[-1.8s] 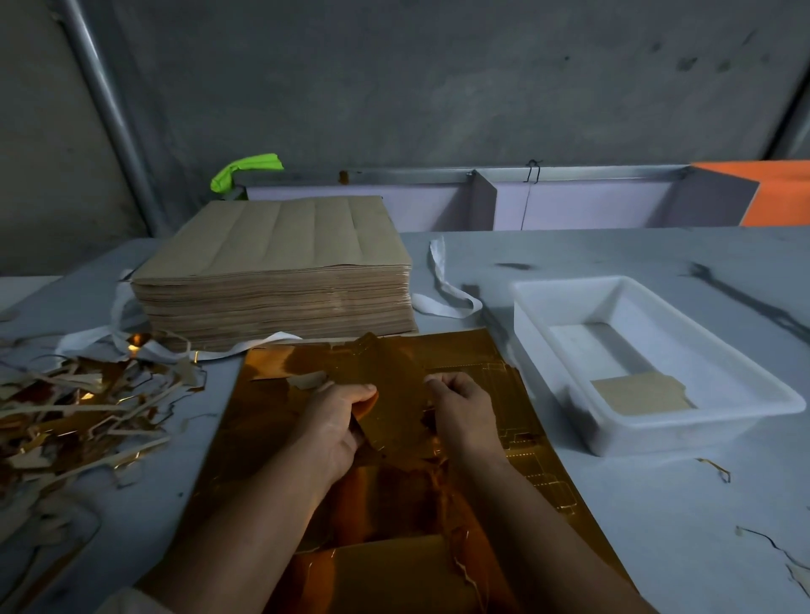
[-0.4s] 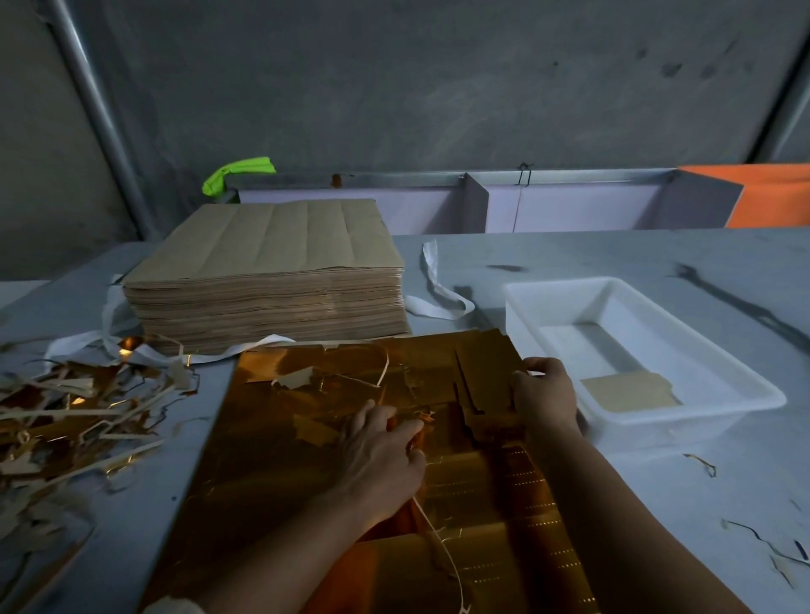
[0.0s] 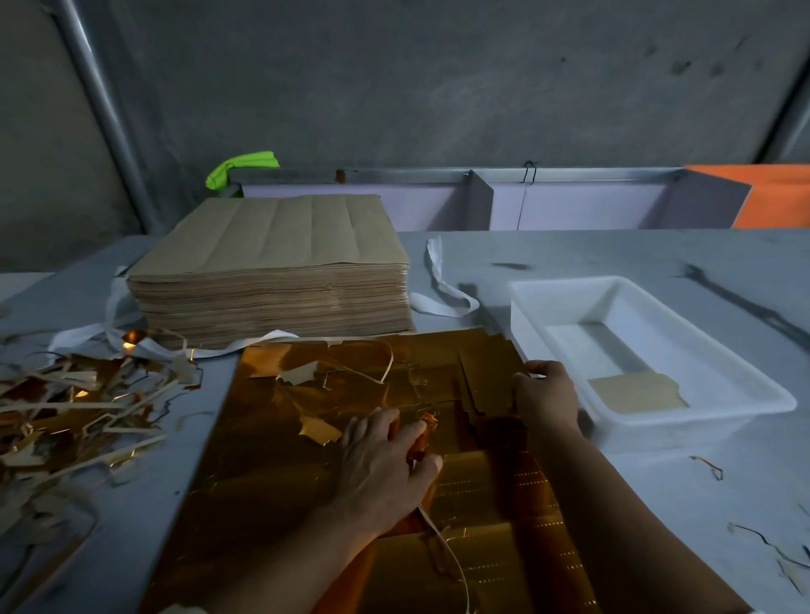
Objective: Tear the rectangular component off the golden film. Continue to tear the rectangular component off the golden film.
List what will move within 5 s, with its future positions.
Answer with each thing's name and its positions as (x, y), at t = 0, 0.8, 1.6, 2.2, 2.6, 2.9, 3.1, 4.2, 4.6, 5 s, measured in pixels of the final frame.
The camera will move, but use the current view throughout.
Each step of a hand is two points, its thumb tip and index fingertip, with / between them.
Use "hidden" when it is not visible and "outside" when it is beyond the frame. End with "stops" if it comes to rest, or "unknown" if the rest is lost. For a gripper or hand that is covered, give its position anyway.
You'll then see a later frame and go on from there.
golden film sheet: (323, 479) (323, 479) (323, 479) (342, 481) (348, 485) (356, 487) (366, 489) (363, 487) (328, 489) (332, 485)
rectangular golden component: (490, 377) (495, 392) stops
left hand: (438, 452)/(422, 409) (444, 458)/(420, 399) (391, 396)/(402, 395) (311, 433)/(330, 421) (314, 433)/(336, 426) (346, 442)/(363, 450) (358, 457)/(373, 451) (360, 448)/(361, 458) (309, 388)/(317, 399) (302, 395)/(308, 386)
right hand: (520, 379)/(525, 363) (523, 385)/(529, 364) (452, 373)/(452, 345) (382, 459)/(368, 444) (413, 438)/(405, 426) (414, 447)/(399, 433) (418, 440)/(401, 433) (395, 441)/(400, 456) (405, 402)/(404, 421) (416, 391)/(412, 408)

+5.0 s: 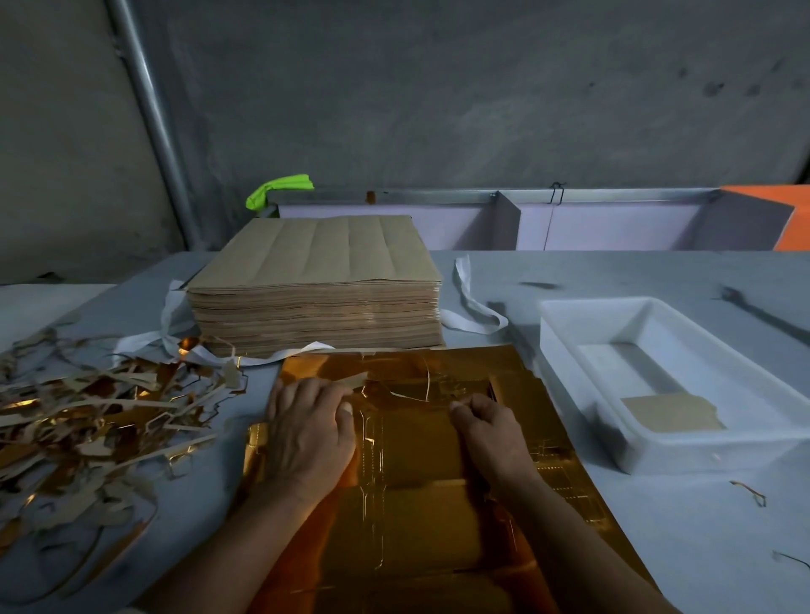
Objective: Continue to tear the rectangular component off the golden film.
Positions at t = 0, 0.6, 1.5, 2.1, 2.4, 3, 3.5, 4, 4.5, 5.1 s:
golden film sheet: (370, 487) (391, 482) (394, 485) (393, 489) (395, 486) (394, 488) (393, 489) (392, 490) (384, 483) (385, 478)
rectangular golden component: (424, 447) (429, 438) (428, 438) (428, 437) (431, 437) (438, 440) (439, 440) (433, 430) (402, 418) (421, 391)
left hand: (344, 401)/(348, 394) (382, 454)/(386, 415) (388, 436)/(384, 402) (387, 439)/(381, 406) (386, 439)/(379, 406) (381, 436)/(380, 385) (381, 438)/(384, 400) (384, 442)/(379, 395) (376, 440)/(375, 395) (375, 434)/(386, 402)
right hand: (451, 402)/(446, 418) (456, 401)/(453, 415) (456, 414)/(452, 423) (457, 414)/(457, 428) (463, 416)/(464, 433) (461, 413)/(466, 429) (447, 406)/(450, 422) (450, 411)/(456, 421) (405, 412)/(401, 408) (424, 390)/(425, 385)

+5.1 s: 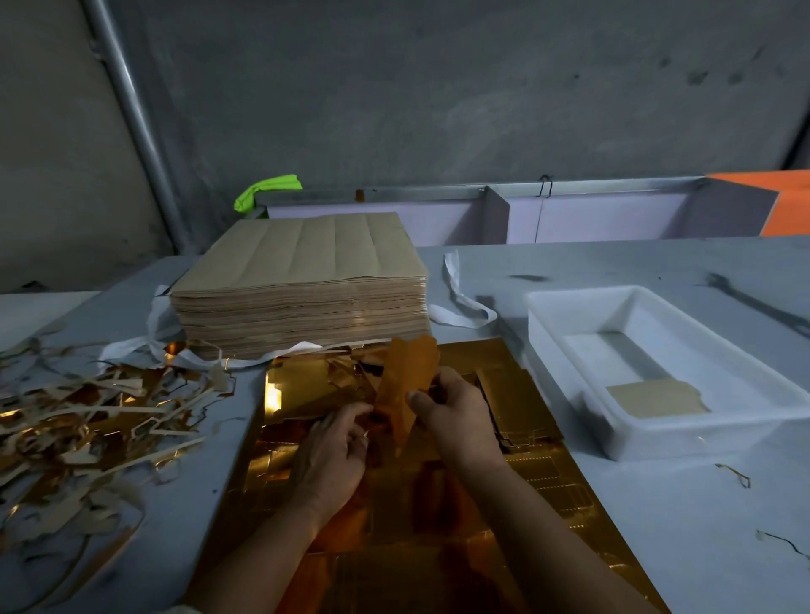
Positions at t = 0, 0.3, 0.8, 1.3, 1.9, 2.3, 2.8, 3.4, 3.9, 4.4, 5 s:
rectangular golden component: (406, 386) (405, 389) (412, 391) (398, 380) (425, 366) (488, 348) (508, 384) (510, 394) stops
left hand: (363, 432)/(374, 399) (368, 429)/(373, 397) (366, 424)/(372, 409) (364, 419)/(371, 419) (364, 422)/(374, 419) (367, 422)/(373, 416) (366, 421)/(372, 413) stops
right hand: (409, 385)/(410, 380) (407, 385)/(406, 381) (425, 383)/(422, 388) (403, 408)/(405, 395) (441, 390)/(428, 394) (510, 373)/(496, 379) (538, 404)/(525, 410) (538, 410)/(527, 420) (538, 404)/(531, 413) (536, 396)/(547, 391) (453, 392)/(448, 394)

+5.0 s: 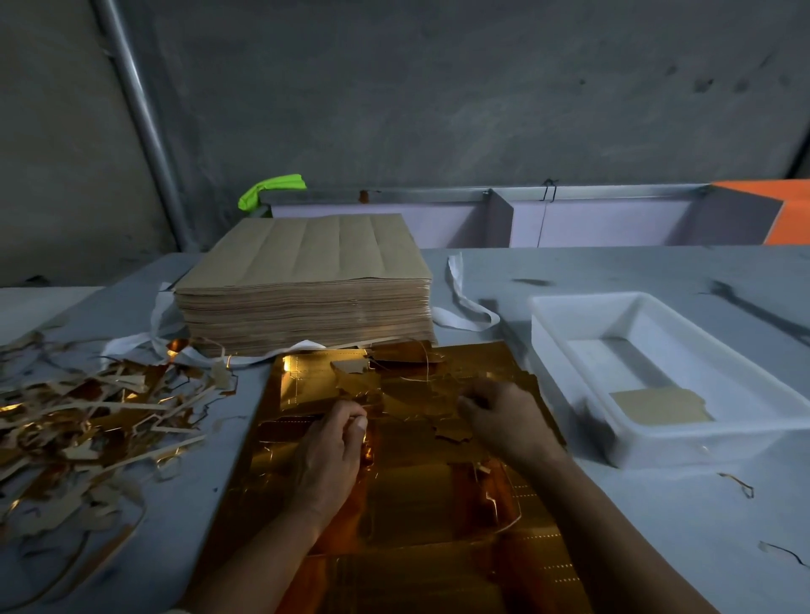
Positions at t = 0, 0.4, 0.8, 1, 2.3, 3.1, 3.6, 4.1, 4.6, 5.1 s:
golden film sheet: (373, 471) (372, 470) (372, 470) (372, 470) (371, 469) (377, 469) (373, 466) (373, 467) (369, 454) (377, 454)
left hand: (361, 418)/(368, 416) (359, 417)/(367, 417) (361, 416)/(369, 415) (362, 417)/(364, 407) (366, 424)/(383, 417) (367, 442)/(382, 437) (365, 440)/(378, 441) (372, 425)/(375, 437) (375, 397)/(376, 409) (365, 406)/(378, 388)
right hand: (456, 395)/(450, 397) (398, 469)/(397, 455) (398, 469)/(390, 452) (398, 469)/(394, 453) (397, 457)/(394, 454) (398, 455)/(391, 448) (403, 454)/(397, 454) (401, 456)/(395, 453) (411, 423)/(401, 415) (412, 425)/(412, 432)

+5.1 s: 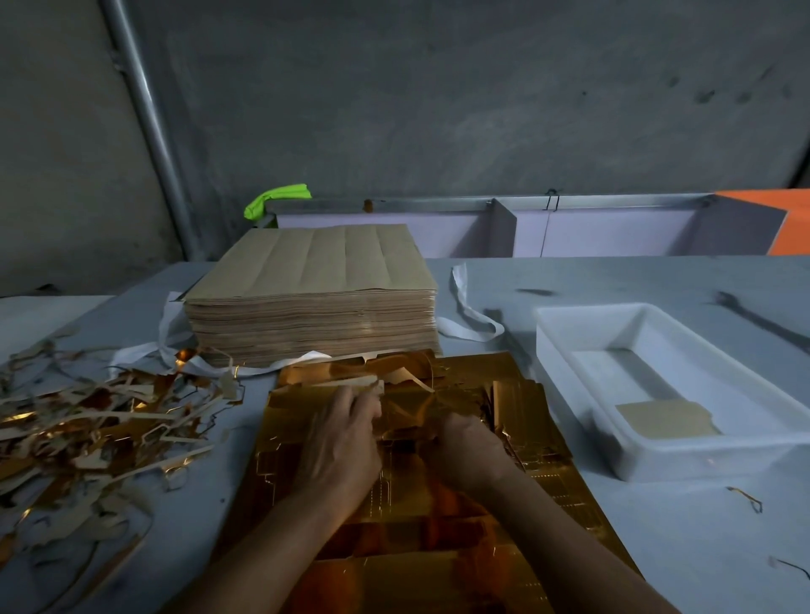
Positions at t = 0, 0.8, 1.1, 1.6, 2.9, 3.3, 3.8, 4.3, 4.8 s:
golden film sheet: (383, 466) (377, 485) (378, 486) (376, 486) (378, 489) (379, 489) (380, 493) stops
rectangular golden component: hidden (413, 491) (412, 489) (414, 476) (437, 447) (438, 426) (439, 425) (433, 423) (392, 390)
left hand: (372, 418)/(385, 399) (371, 447)/(375, 417) (370, 446)/(373, 421) (376, 456)/(374, 421) (372, 460)/(381, 413) (376, 461)/(386, 418) (386, 434)/(402, 418) (428, 423)/(431, 429) (383, 390)/(384, 395)
right hand: (418, 437)/(419, 444) (420, 445)/(417, 450) (419, 444)/(418, 451) (424, 439)/(420, 444) (445, 411)/(445, 420) (458, 393)/(451, 404) (469, 399)/(456, 401) (459, 401)/(447, 409) (435, 432)/(423, 440)

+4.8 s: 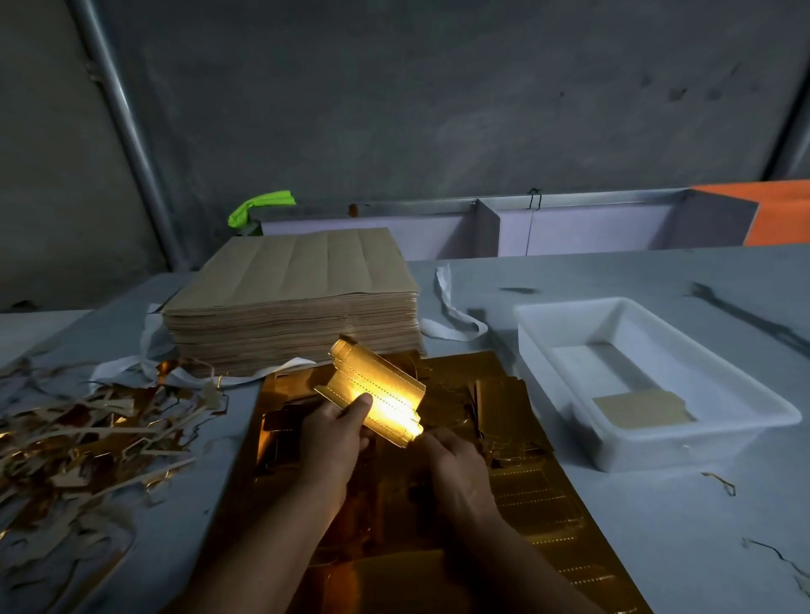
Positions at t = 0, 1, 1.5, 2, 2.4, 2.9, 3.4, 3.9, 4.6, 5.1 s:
golden film sheet: (367, 494) (385, 506) (393, 495) (386, 491) stops
rectangular golden component: (373, 392) (476, 382) (459, 382) (424, 372) (430, 417) (425, 454) (428, 450) (431, 447) (463, 426) (502, 408)
left hand: (364, 393)/(366, 398) (459, 384)/(460, 386) (440, 388)/(437, 387) (413, 399)/(409, 396) (413, 403)/(419, 407) (421, 384)/(422, 394) (402, 382)/(404, 390) (396, 390)/(401, 397) (386, 409)/(392, 416) (388, 429)/(396, 437)
right hand: (417, 432)/(406, 442) (400, 464)/(397, 462) (411, 454)/(401, 451) (426, 404)/(425, 403) (451, 392)/(440, 389) (434, 406)/(432, 417) (447, 406)/(443, 421) (454, 403)/(447, 416) (485, 402)/(474, 409) (528, 389)/(521, 381)

